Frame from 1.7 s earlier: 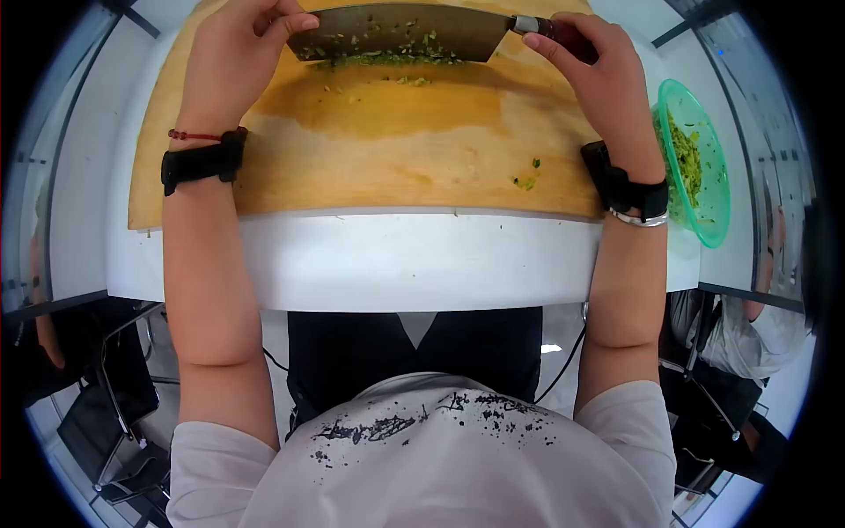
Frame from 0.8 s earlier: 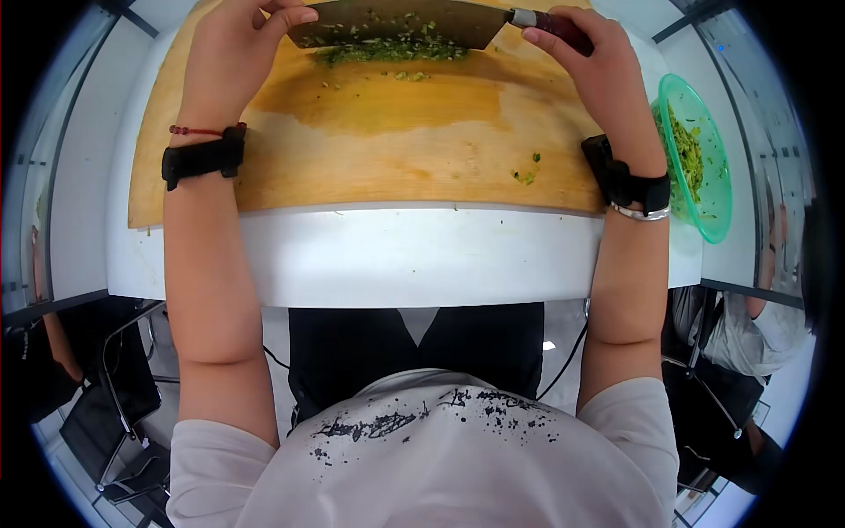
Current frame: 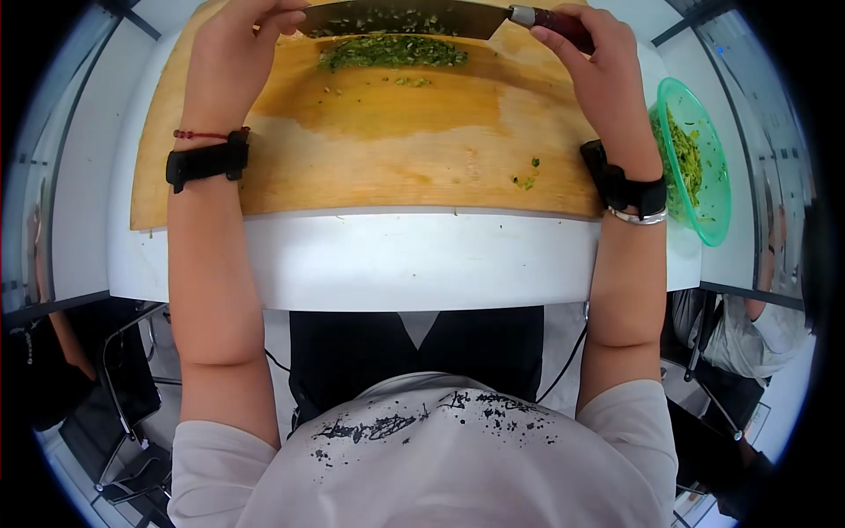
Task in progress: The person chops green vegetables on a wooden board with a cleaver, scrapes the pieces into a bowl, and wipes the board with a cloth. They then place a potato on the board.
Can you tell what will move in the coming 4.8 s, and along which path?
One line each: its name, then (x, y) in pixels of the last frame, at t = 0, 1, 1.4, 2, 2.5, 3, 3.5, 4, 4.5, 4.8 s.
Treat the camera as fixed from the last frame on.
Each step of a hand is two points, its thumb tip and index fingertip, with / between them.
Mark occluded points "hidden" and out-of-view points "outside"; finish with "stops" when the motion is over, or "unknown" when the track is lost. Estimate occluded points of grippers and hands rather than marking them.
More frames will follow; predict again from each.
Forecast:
steel cleaver with dark red handle: (425, 17) (414, 27) outside (445, 7) (439, 1) outside (310, 26) outside outside (408, 11)
left hand: (283, 14)/(292, 6) (272, 22)/(284, 13) outside outside outside (126, 27)/(136, 13) (106, 44)/(117, 32) (116, 37)/(125, 28) (131, 26)/(143, 19) (167, 5)/outside
right hand: (542, 35)/(564, 20) (531, 38)/(550, 27) (557, 19)/(580, 15) (554, 31)/(569, 32) (557, 27)/(575, 19) outside/(543, 13) (395, 14)/(455, 41) (524, 7)/(562, 40) outside/(509, 3) (531, 22)/(552, 19)

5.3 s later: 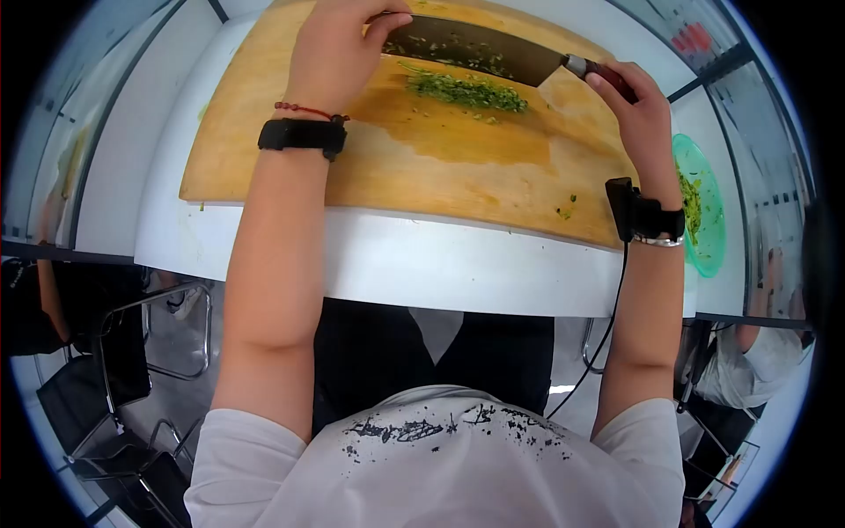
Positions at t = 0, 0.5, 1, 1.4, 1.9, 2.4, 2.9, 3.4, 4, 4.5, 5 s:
left hand: (400, 20)/(397, 13) (394, 29)/(390, 25) (386, 33)/(382, 31) (380, 35)/(380, 35) (393, 30)/(391, 26) (393, 33)/(393, 29) stops
right hand: (590, 77)/(600, 70) (574, 73)/(585, 64) (571, 77)/(584, 67) (576, 77)/(586, 64) stops

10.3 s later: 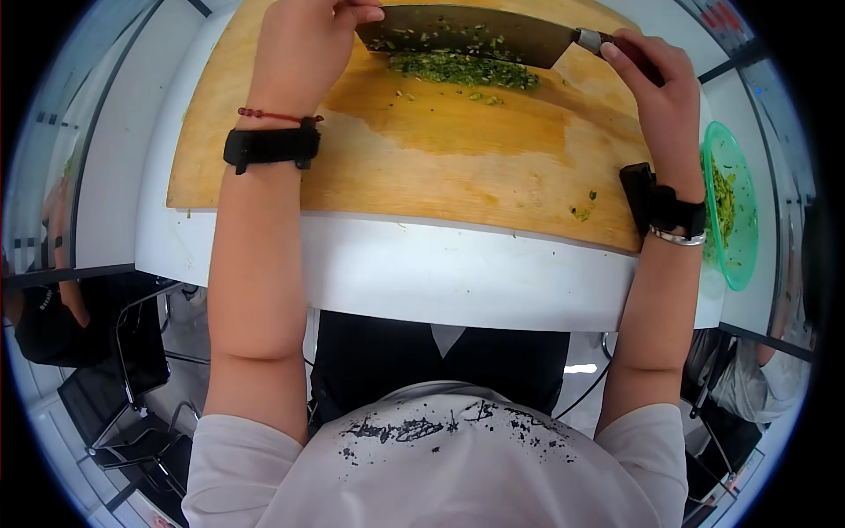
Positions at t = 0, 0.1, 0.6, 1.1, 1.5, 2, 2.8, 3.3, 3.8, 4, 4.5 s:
steel cleaver with dark red handle: (486, 34) (486, 35) (488, 35) (490, 30) (487, 34) (489, 30) (490, 23) (496, 25) (515, 38) (522, 35) (518, 26)
left hand: (358, 13)/(362, 9) (363, 14)/(364, 9) (361, 13)/(364, 8) (360, 7)/(362, 2) (361, 12)/(362, 7) (365, 9)/(363, 5) (363, 7)/(366, 2) (365, 4)/outside (393, 14)/(393, 4) (390, 1)/outside outside
right hand: (609, 52)/(616, 39) (607, 53)/(614, 40) (612, 51)/(619, 39) (615, 51)/(621, 35) (613, 52)/(619, 39) (616, 50)/(623, 34) (616, 50)/(624, 30) (629, 52)/(636, 36) (642, 56)/(651, 44) (648, 56)/(658, 46) (637, 53)/(652, 42)

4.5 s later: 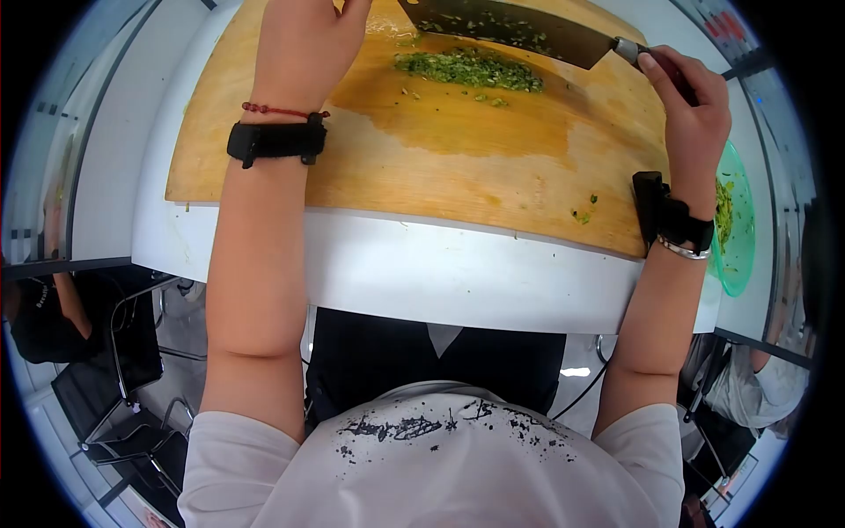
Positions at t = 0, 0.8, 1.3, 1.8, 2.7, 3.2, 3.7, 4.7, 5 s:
steel cleaver with dark red handle: (526, 29) (503, 32) (501, 30) (501, 31) (505, 30) (499, 26) (500, 33) stops
left hand: outside (376, 5)/outside (374, 1)/outside (376, 5)/outside (370, 4)/outside (355, 1)/outside stops
right hand: (642, 60)/(657, 50) (618, 53)/(628, 49) (615, 54)/(625, 48) (615, 58)/(626, 44) (618, 56)/(628, 38) (619, 56)/(627, 40) (615, 60)/(624, 46) (617, 61)/(622, 49) (619, 63)/(636, 53)

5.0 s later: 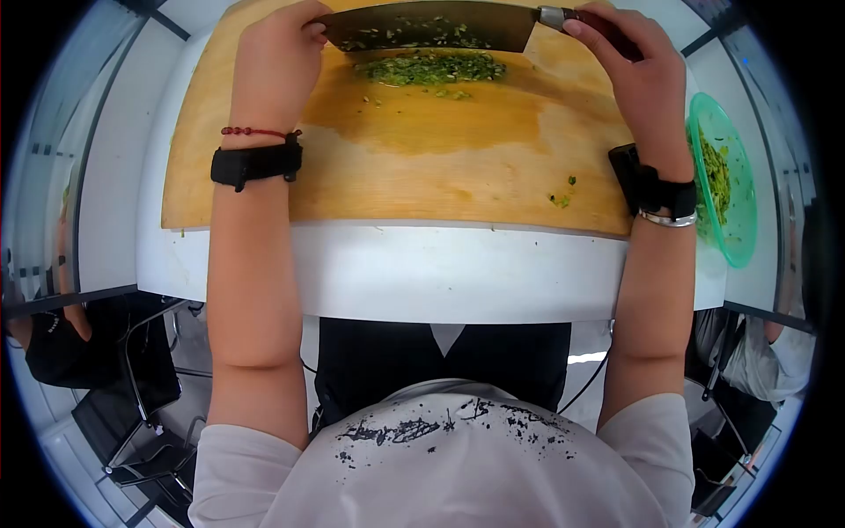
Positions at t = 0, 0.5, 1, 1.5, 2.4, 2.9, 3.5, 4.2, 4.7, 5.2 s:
steel cleaver with dark red handle: (452, 25) (456, 27) (459, 32) (458, 34) (469, 27) (469, 25) (467, 21) (472, 24) (468, 29) (454, 36)
left hand: (306, 25)/(320, 13) (308, 23)/(323, 7) (312, 15)/outside (347, 30)/(347, 2) (366, 40)/outside (342, 35)/outside (349, 41)/outside (305, 10)/outside (344, 9)/outside (319, 21)/(318, 14)
right hand: (573, 33)/(590, 19) (592, 31)/(597, 15) (577, 46)/(589, 43) (574, 40)/(590, 44) (595, 34)/(599, 37) (600, 33)/(603, 34) (602, 32)/(603, 31) (600, 32)/(607, 34) (589, 32)/(599, 38) (577, 37)/(594, 32)

